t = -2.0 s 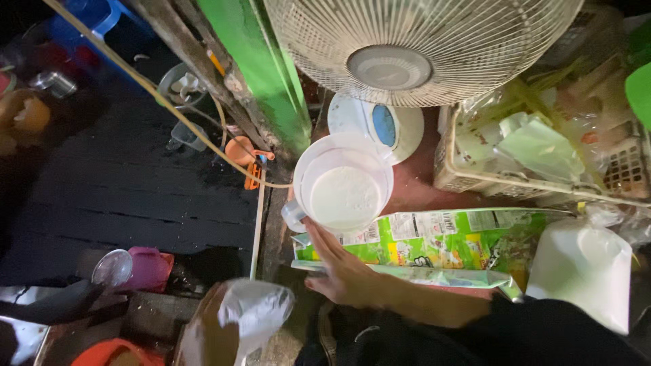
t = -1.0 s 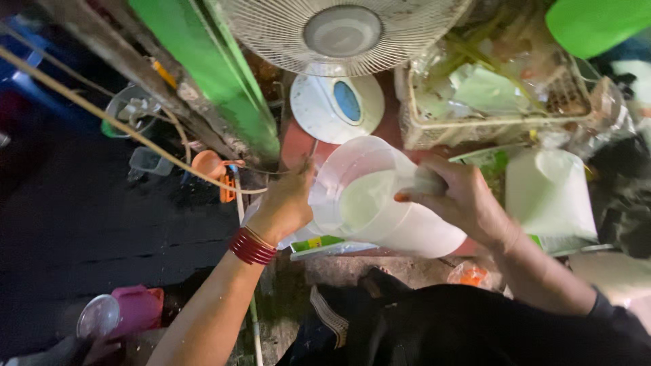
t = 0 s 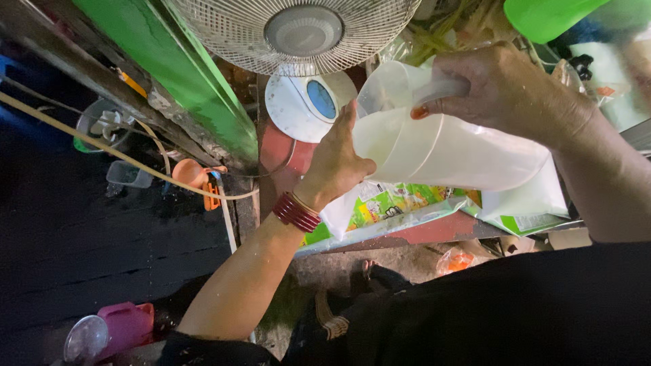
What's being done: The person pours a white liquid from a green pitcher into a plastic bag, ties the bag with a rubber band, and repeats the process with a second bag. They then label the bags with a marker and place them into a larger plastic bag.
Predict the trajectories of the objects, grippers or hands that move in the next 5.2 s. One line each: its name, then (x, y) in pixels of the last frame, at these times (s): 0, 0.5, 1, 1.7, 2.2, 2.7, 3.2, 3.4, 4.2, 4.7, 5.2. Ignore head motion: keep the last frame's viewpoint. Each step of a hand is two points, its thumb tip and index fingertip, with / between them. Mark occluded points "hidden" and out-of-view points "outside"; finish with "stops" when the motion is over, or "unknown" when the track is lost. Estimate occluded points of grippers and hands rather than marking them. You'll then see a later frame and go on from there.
translucent plastic pitcher: (442, 137) (437, 134) (411, 126) (384, 83) (361, 124) (447, 181) outside outside hidden hidden hidden
clear plastic bag: (339, 211) (312, 188) (336, 218) (329, 224) (317, 214) (306, 204) (308, 201) (310, 198) (310, 185) (316, 185) (323, 186)
left hand: (369, 163)/(347, 100) (372, 171)/(340, 113) (346, 183)/(312, 124) (323, 189)/(283, 141) (315, 217)/(290, 170) (291, 233)/(265, 176) (293, 230)/(266, 184) (297, 226)/(270, 180) (295, 210)/(273, 162) (306, 198)/(292, 174) (306, 174)/(303, 167)
right hand: (423, 117)/(438, 92) (424, 118)/(403, 115) (359, 134)/(368, 104) (278, 175)/(274, 165) (256, 253)/(253, 241) (525, 147)/(529, 120) outside outside (348, 179)/(344, 161) (348, 159)/(351, 150) (355, 148)/(334, 147)

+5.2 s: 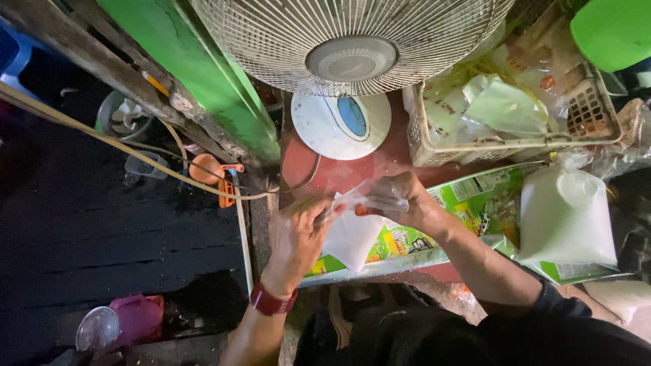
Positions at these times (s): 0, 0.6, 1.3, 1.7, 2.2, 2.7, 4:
clear plastic bag: (353, 229) (357, 238) (357, 234) (361, 228) (359, 221) (358, 230) (342, 218)
yellow tie strip: hidden hidden hidden hidden (382, 223) (378, 242) (287, 244)
left hand: (334, 212)/(331, 205) (345, 236)/(335, 204) (357, 243)/(351, 225) (358, 237)/(364, 230) (364, 225)/(369, 219) (366, 230)/(366, 225) (341, 243)/(342, 240)
right hand: (393, 192)/(369, 186) (371, 212)/(364, 205) (492, 124)/(492, 117) (527, 98)/(531, 99) (385, 231)/(370, 201) (392, 256)/(386, 227) (372, 255)/(371, 258)

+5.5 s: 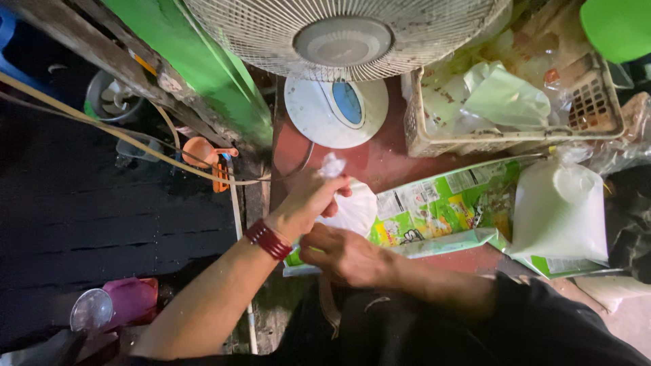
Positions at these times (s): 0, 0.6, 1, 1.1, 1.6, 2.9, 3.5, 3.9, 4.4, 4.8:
clear plastic bag: (351, 206) (353, 219) (357, 212) (353, 211) (354, 204) (332, 204) (347, 219) (351, 218) (345, 217) (365, 222)
yellow tie strip: hidden (330, 165) (358, 161) (372, 163) (342, 176) hidden (363, 225) (345, 222) (322, 219) (303, 216)
left hand: (345, 182)/(347, 187) (352, 231)/(354, 227) (345, 236)/(359, 226) (346, 238)/(357, 229) (335, 176)/(344, 178) (309, 162)/(313, 170) (345, 211)/(344, 201) (358, 239)/(363, 228) (369, 247)/(369, 241) (368, 248)/(368, 239)
right hand: (321, 267)/(305, 256) (346, 199)/(340, 195) (361, 178)/(356, 186) (371, 182)/(370, 190) (354, 257)/(345, 249) (350, 269)/(343, 259) (369, 221)/(365, 199) (387, 211)/(376, 183) (340, 224)/(328, 220) (324, 225)/(319, 223)

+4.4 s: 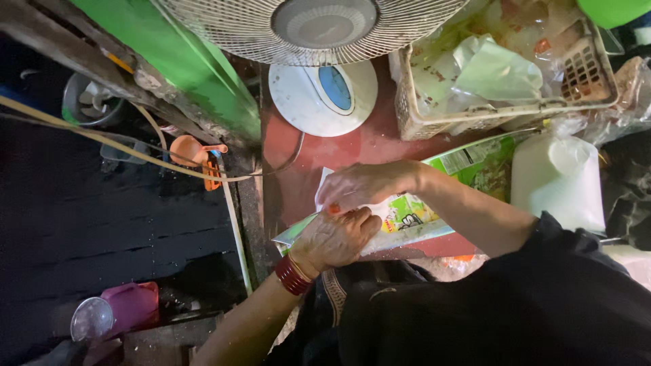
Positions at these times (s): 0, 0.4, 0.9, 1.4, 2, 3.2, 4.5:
clear plastic bag: (341, 203) (361, 207) (353, 200) (342, 202) (349, 191) (355, 206) (353, 201)
yellow tie strip: (317, 207) (298, 205) (347, 155) (359, 211) (303, 171) (345, 175) (329, 152)
left hand: (367, 233)/(367, 227) (365, 233)/(366, 225) (347, 221)/(360, 215) (321, 172)/(330, 176) (353, 203)/(362, 195) (355, 191)/(349, 179) (342, 184)/(339, 178)
right hand: (336, 211)/(324, 208) (319, 213)/(315, 211) (349, 180)/(352, 185) (367, 219)/(361, 214) (379, 201)/(373, 192) (351, 184)/(351, 179) (356, 166)/(350, 167)

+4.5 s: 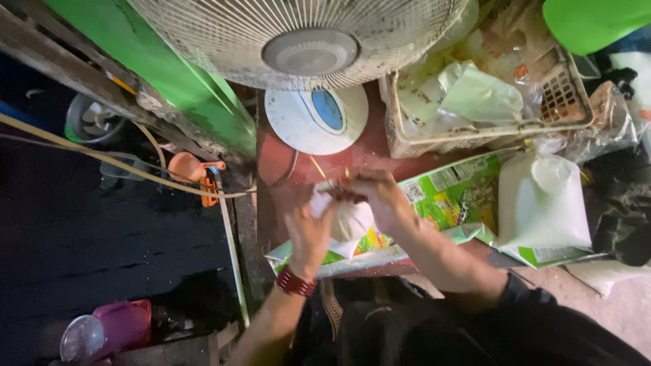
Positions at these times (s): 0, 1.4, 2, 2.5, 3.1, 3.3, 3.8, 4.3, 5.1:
clear plastic bag: (344, 219) (304, 223) (295, 230) (315, 226) (339, 219) (343, 223) (338, 215) (350, 207) (345, 215)
yellow tie strip: (320, 171) (256, 184) (239, 207) (286, 186) (328, 169) (337, 170) (343, 194) (333, 242) (333, 228)
left hand: (333, 202)/(331, 196) (249, 204)/(254, 202) (234, 223)/(237, 232) (270, 208)/(280, 212) (325, 193)/(335, 185) (333, 193)/(334, 179) (325, 187)/(328, 173) (335, 194)/(342, 174) (330, 196)/(342, 177)
right hand: (346, 184)/(341, 185) (344, 279)/(332, 246) (338, 290)/(326, 266) (352, 249)/(346, 232) (365, 207)/(359, 189) (343, 194)/(340, 172) (365, 193)/(360, 196) (336, 244)/(326, 239) (358, 276)/(362, 272)

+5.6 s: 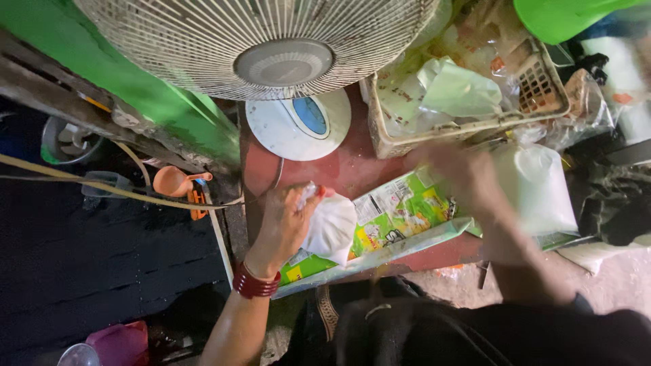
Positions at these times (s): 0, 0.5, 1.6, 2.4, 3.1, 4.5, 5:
yellow tie strip: (381, 269) (508, 164) hidden hidden hidden hidden hidden
left hand: (315, 201)/(326, 189) (323, 200)/(329, 195) (334, 207)/(340, 203) (333, 198)/(336, 177) (321, 211)/(316, 200) (303, 218)/(312, 188) (291, 208)/(306, 194)
right hand: (430, 162)/(421, 163) (471, 82)/(470, 63) (439, 64)/(456, 62) (334, 217)/(328, 189) (336, 217)/(329, 209) (350, 207)/(317, 198) (365, 227)/(353, 221)

